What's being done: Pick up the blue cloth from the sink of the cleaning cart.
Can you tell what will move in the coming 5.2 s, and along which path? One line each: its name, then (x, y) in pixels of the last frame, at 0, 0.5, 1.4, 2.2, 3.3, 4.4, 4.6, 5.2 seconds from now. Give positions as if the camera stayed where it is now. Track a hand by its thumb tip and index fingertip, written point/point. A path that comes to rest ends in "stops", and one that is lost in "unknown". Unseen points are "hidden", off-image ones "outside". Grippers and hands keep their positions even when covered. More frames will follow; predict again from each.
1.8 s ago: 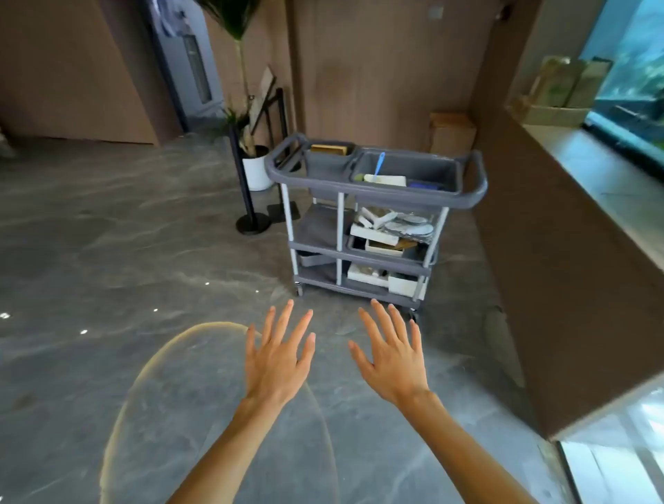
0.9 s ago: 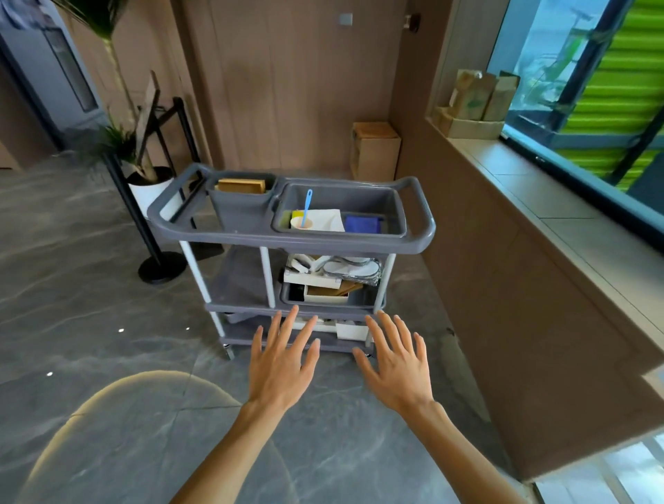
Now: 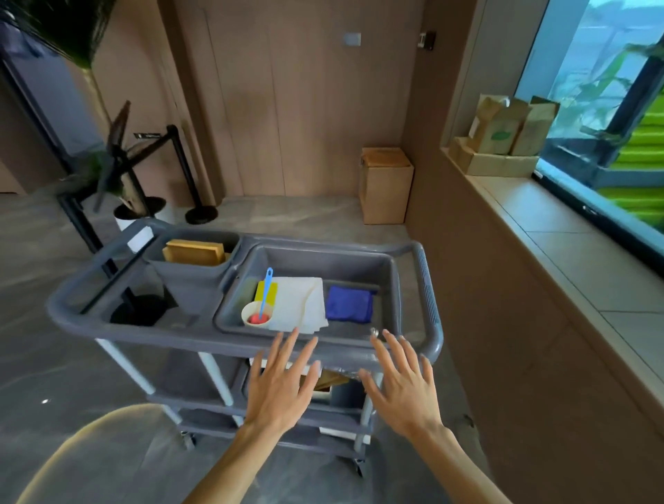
blue cloth: (350, 304) (350, 304) (350, 304) (350, 304) (348, 294) (346, 243) (344, 232) (318, 212)
left hand: (317, 361)/(314, 335) (327, 302)/(328, 284) (337, 298)/(337, 292) (336, 305)/(335, 296) (333, 295)/(331, 294) (329, 240)/(327, 238) (324, 229)/(324, 228) (294, 213)/(295, 210)
right hand: (365, 370)/(376, 334) (360, 301)/(365, 282) (357, 298)/(359, 292) (363, 308)/(365, 299) (367, 293)/(365, 295) (368, 241)/(368, 238) (365, 231)/(364, 229) (340, 207)/(337, 204)

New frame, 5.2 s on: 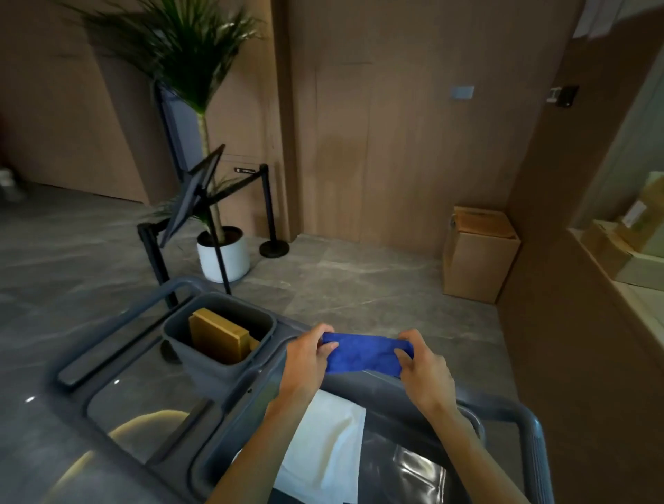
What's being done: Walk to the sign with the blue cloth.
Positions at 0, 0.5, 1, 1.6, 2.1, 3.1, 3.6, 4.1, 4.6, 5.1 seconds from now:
blue cloth: (365, 353) (278, 372) (79, 492) outside hidden hidden hidden hidden hidden hidden
left hand: (330, 343)/(333, 337) (236, 374)/(239, 364) outside/(3, 503) unknown
right hand: (402, 350)/(399, 343) (314, 363)/(312, 355) (136, 454)/(134, 438) outside unknown

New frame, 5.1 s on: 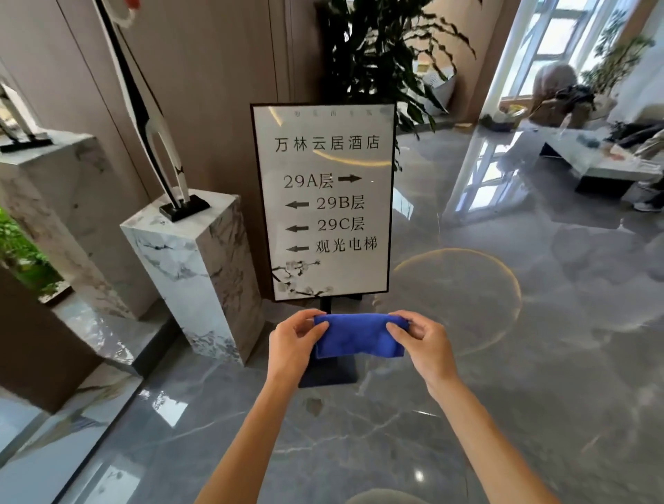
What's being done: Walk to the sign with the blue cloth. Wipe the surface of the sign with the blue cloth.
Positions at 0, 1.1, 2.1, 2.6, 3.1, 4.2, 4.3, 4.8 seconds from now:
blue cloth: (359, 336) (357, 224) (325, 221) (343, 206) (357, 189) (378, 164) (376, 162) (361, 158)
left hand: (324, 324)/(325, 316) (334, 222)/(333, 211) (308, 215)/(311, 201) (321, 201)/(322, 190) (307, 185)/(310, 172) (273, 167)/(267, 152) stops
right hand: (388, 326)/(389, 317) (373, 216)/(365, 219) (327, 211)/(321, 221) (345, 196)/(344, 203) (366, 177)/(364, 187) (374, 152)/(376, 155) (371, 151)/(380, 151) (360, 145)/(369, 132)

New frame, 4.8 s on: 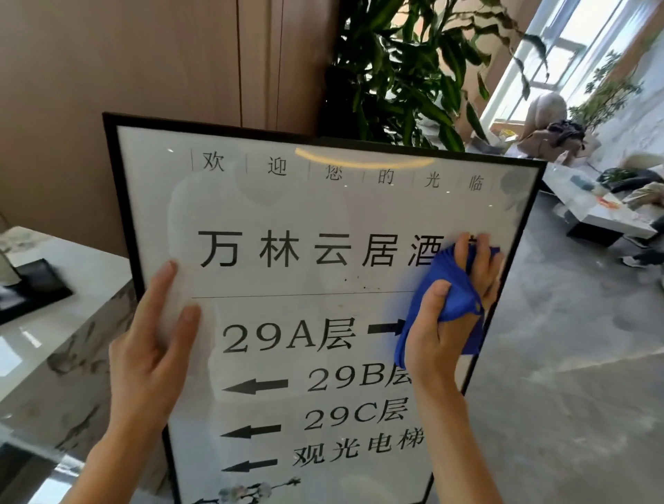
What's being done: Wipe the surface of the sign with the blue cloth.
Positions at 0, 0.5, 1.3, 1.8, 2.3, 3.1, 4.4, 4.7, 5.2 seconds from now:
blue cloth: (446, 307) (345, 295) (459, 314) (307, 334) (444, 317) (444, 357) (319, 440) (406, 437) (338, 485)
left hand: (187, 308)/(169, 264) (187, 309)/(166, 267) (179, 316)/(156, 269) (175, 314)/(151, 269) (194, 313)/(166, 267) (186, 395)/(175, 367) (197, 435)/(174, 411) (196, 438)/(171, 412) (195, 461)/(179, 447)
right hand: (449, 274)/(471, 234) (290, 283)/(308, 233) (450, 282)/(469, 247) (243, 333)/(263, 281) (410, 289)/(433, 253) (426, 339)/(443, 305) (283, 432)/(293, 398) (397, 417)/(408, 389) (312, 478)/(322, 446)

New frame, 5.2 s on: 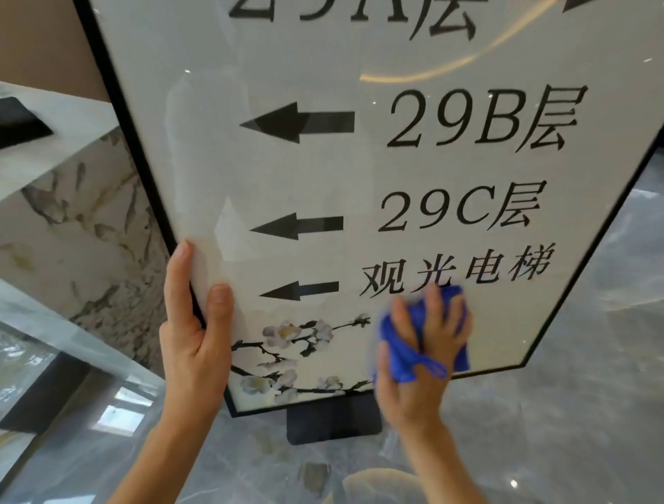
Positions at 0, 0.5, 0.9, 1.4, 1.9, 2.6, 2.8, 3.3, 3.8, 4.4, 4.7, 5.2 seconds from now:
blue cloth: (423, 335) (307, 383) (483, 340) (401, 320) (427, 143) (660, 76) (661, 70) outside outside outside outside outside
left hand: (221, 287)/(189, 247) (204, 287)/(166, 244) (196, 284)/(167, 249) (224, 294)/(191, 257) (216, 292)/(197, 250) outside outside outside outside outside outside outside
right hand: (385, 329)/(395, 291) (268, 382)/(262, 352) (455, 331)/(460, 305) (347, 312)/(377, 268) (365, 128)/(401, 49) (660, 7)/outside (662, 8)/outside outside outside outside outside outside

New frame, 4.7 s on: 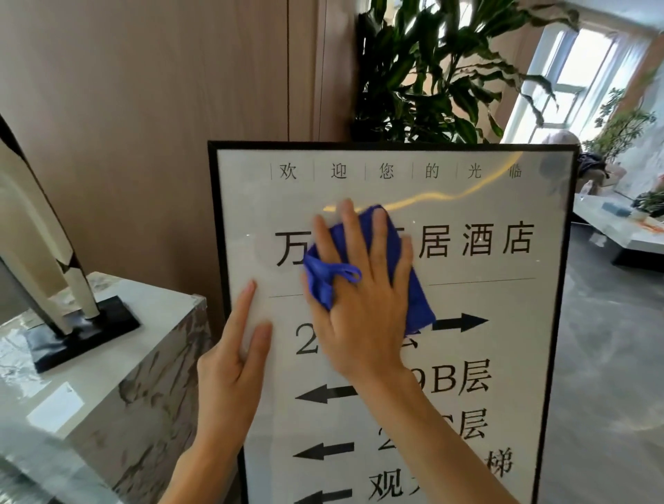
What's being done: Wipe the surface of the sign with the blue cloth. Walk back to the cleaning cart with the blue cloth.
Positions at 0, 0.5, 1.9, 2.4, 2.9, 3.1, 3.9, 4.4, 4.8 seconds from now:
blue cloth: (365, 270) (421, 201) (466, 326) (511, 364) (412, 414) (387, 434) outside outside outside
left hand: (265, 329)/(254, 285) (265, 329)/(259, 287) (265, 323)/(251, 285) (265, 329)/(256, 292) (260, 328)/(247, 290) (260, 325)/(246, 288) (280, 434)/(262, 375) outside/(380, 490) outside
right hand: (309, 272)/(325, 216) (368, 194)/(385, 133) (425, 317)/(442, 270) (507, 338)/(530, 306) (387, 390)/(411, 353) (360, 414)/(385, 373) outside/(376, 500) outside outside

